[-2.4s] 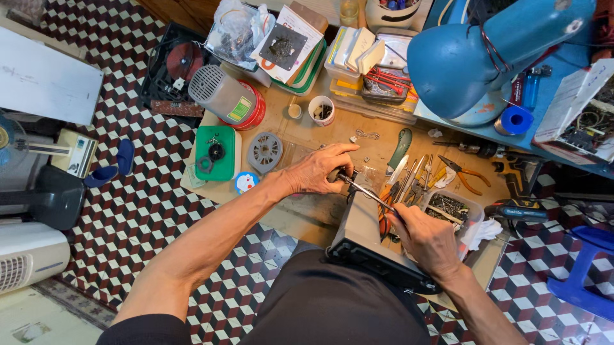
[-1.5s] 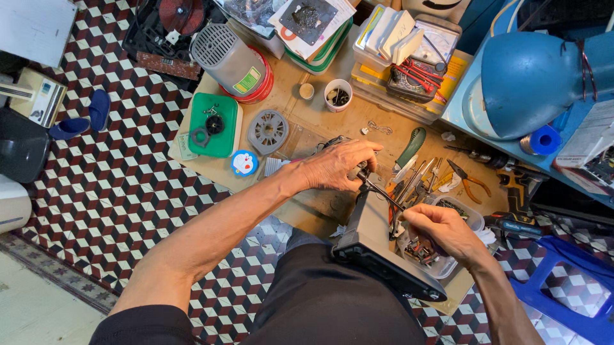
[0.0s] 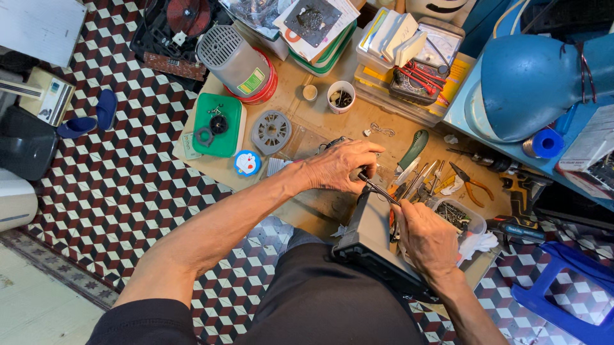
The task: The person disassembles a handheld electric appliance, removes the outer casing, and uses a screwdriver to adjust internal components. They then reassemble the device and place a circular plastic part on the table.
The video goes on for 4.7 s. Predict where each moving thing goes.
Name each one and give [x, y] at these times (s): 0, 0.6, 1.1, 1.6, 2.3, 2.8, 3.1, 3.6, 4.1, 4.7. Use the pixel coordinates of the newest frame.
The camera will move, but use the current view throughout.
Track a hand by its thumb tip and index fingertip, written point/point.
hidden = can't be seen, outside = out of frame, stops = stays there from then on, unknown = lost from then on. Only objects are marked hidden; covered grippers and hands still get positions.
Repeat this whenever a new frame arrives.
grey fan body with exposed motor: [369, 220] [373, 222] [376, 217] [384, 222] [406, 243] [385, 227] [386, 231] [400, 282] [381, 287] [380, 275]
purple-handled screwdriver: [395, 202] [396, 202] [395, 196] [401, 200] [447, 267] stops
left hand: [362, 184]/[365, 174] [366, 186]/[368, 175] [369, 182]/[372, 172] [374, 186]/[379, 175] [387, 204]/[406, 174] [329, 178]/[319, 147] [306, 187]/[309, 179] [318, 203]/[326, 162] [330, 207]/[327, 211] [367, 222]/[383, 208]
right hand: [393, 211]/[401, 211] [391, 206]/[393, 209] [395, 198]/[395, 214] [398, 199]/[398, 221] [480, 256]/[487, 246] [373, 233]/[414, 210] [378, 238]/[395, 224] [396, 293]/[420, 262] [385, 286]/[411, 255] [376, 265]/[375, 249]

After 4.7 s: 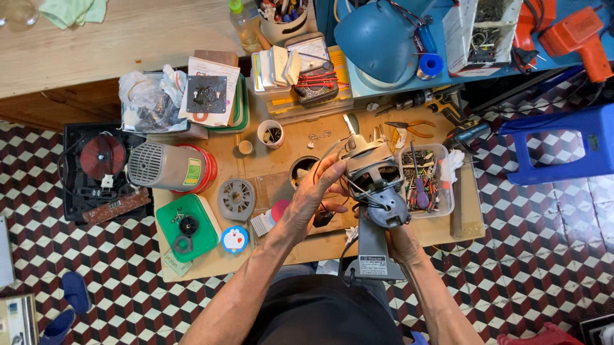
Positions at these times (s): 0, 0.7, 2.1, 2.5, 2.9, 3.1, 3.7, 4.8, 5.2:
grey fan body with exposed motor: [379, 206] [379, 217] [363, 208] [365, 209] [356, 209] [356, 209] [336, 201] [351, 184] [352, 180]
purple-handled screwdriver: [419, 184] [419, 184] [419, 184] [419, 184] [419, 184] [419, 184] [419, 184] [421, 179] [459, 158]
left hand: [338, 170]/[345, 162] [357, 193]/[356, 195] [306, 200]/[324, 206] [309, 201]/[326, 213] [302, 211]/[316, 212] [300, 219]/[307, 208] [280, 207]/[291, 204] [290, 176]/[299, 189] [296, 174]/[304, 189]
right hand: [375, 207]/[368, 199] [379, 219]/[366, 206] [362, 221]/[384, 185] [363, 222]/[386, 187] [356, 227]/[375, 186] [354, 227]/[375, 185] [337, 218]/[350, 177] [429, 186]/[428, 183] [465, 172]/[472, 169]

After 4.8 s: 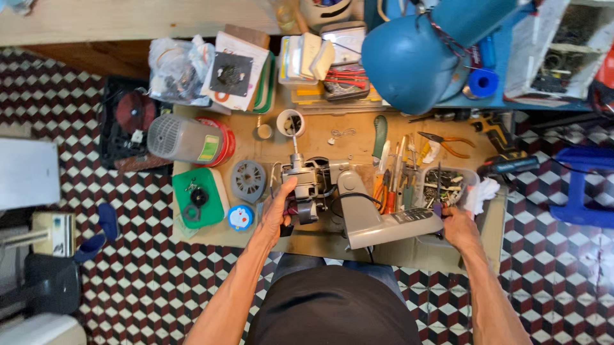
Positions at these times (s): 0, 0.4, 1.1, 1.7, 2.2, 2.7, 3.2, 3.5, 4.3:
purple-handled screwdriver: [438, 201] [477, 197] [378, 205] [374, 202] [353, 186] [361, 182] [356, 178] [352, 178] [359, 176]
left hand: [290, 180]/[300, 192] [295, 180]/[304, 193] [297, 185]/[307, 198] [298, 185]/[305, 194] [296, 187]/[305, 192] [298, 189]/[303, 197] stops
right hand: [444, 212]/[445, 208] [479, 214]/[489, 212] [391, 218]/[398, 201] [386, 215]/[393, 197] [366, 192]/[372, 181] [366, 186]/[375, 182] [378, 184]/[378, 172] [368, 180]/[377, 187] [376, 180]/[379, 177]

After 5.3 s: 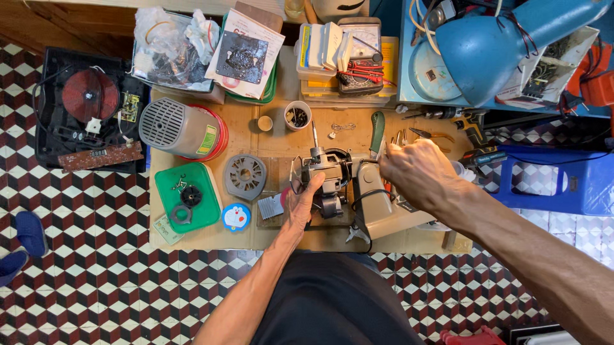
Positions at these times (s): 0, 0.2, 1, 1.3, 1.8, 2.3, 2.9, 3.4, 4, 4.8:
purple-handled screwdriver: [377, 161] [377, 162] [462, 191] [437, 186] stops
left hand: [320, 178]/[317, 178] [321, 178]/[318, 180] [315, 174]/[310, 178] [299, 178]/[304, 185] [297, 197]/[295, 204] [291, 195]/[306, 197] [299, 209]/[313, 208] [288, 203]/[298, 197] [287, 202]/[295, 184] [365, 256]/[360, 225]
right hand: [398, 170]/[398, 168] [393, 169]/[392, 166] [459, 193]/[469, 188] [424, 189]/[425, 180] [346, 224]/[352, 208] [304, 235]/[311, 216] [312, 227]/[313, 219] [360, 202]/[383, 178] [369, 197]/[384, 184] [368, 198]/[357, 196]

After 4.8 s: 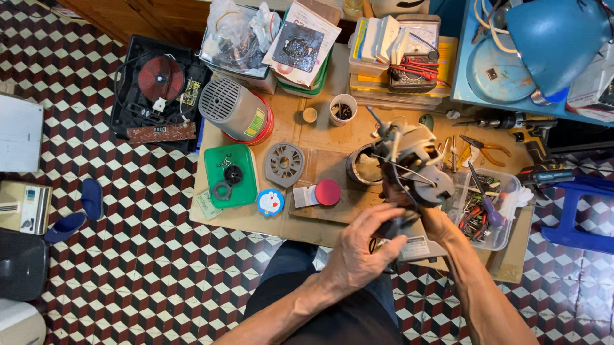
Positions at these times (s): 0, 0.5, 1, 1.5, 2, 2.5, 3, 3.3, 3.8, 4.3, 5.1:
grey fan body with exposed motor: [414, 192] [398, 192] [393, 176] [387, 180] [389, 179] [393, 181] [391, 178] [391, 176] [390, 182] stops
left hand: [403, 242]/[401, 210] [370, 193]/[364, 172] [344, 140]/[333, 126] [342, 117]/[335, 96] [340, 109]/[346, 95] [379, 121]/[378, 102] [366, 95]/[367, 77] [378, 113]/[377, 94] [388, 141]/[375, 116] [382, 118]/[381, 111] [378, 119]/[378, 113]
right hand: [407, 200]/[396, 199] [386, 177]/[377, 188] [373, 166]/[373, 183] [373, 174]/[375, 190] [375, 176]/[378, 194] [381, 180]/[380, 197] [378, 183]/[378, 200] [375, 181]/[377, 199] [378, 181]/[375, 198] [383, 172]/[381, 188] [385, 175]/[402, 190]

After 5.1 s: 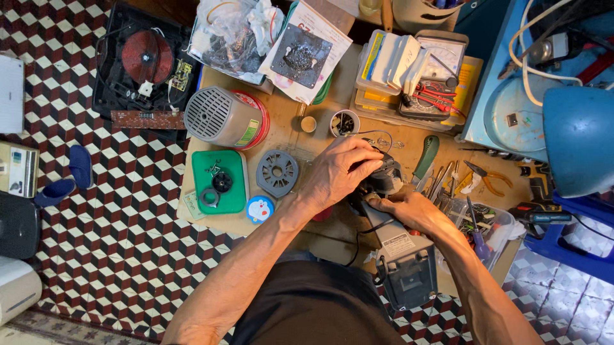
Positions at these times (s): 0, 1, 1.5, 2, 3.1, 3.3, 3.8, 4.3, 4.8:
grey fan body with exposed motor: [384, 218] [379, 209] [395, 236] [417, 247] [416, 247] [414, 245] [427, 266] stops
left hand: [377, 165]/[378, 155] [338, 175]/[345, 121] [363, 225]/[394, 169] [415, 276]/[402, 219] [409, 272]/[387, 219] [408, 271]/[388, 220] [422, 287]/[401, 236] [419, 291]/[408, 236] [419, 289]/[409, 232]
right hand: [378, 204]/[393, 217] [385, 161]/[382, 170] [405, 228]/[418, 196] [445, 234]/[444, 210] [440, 246]/[462, 220] [443, 246]/[464, 223] [454, 269]/[483, 256] [478, 276]/[509, 255] [462, 276]/[469, 239]

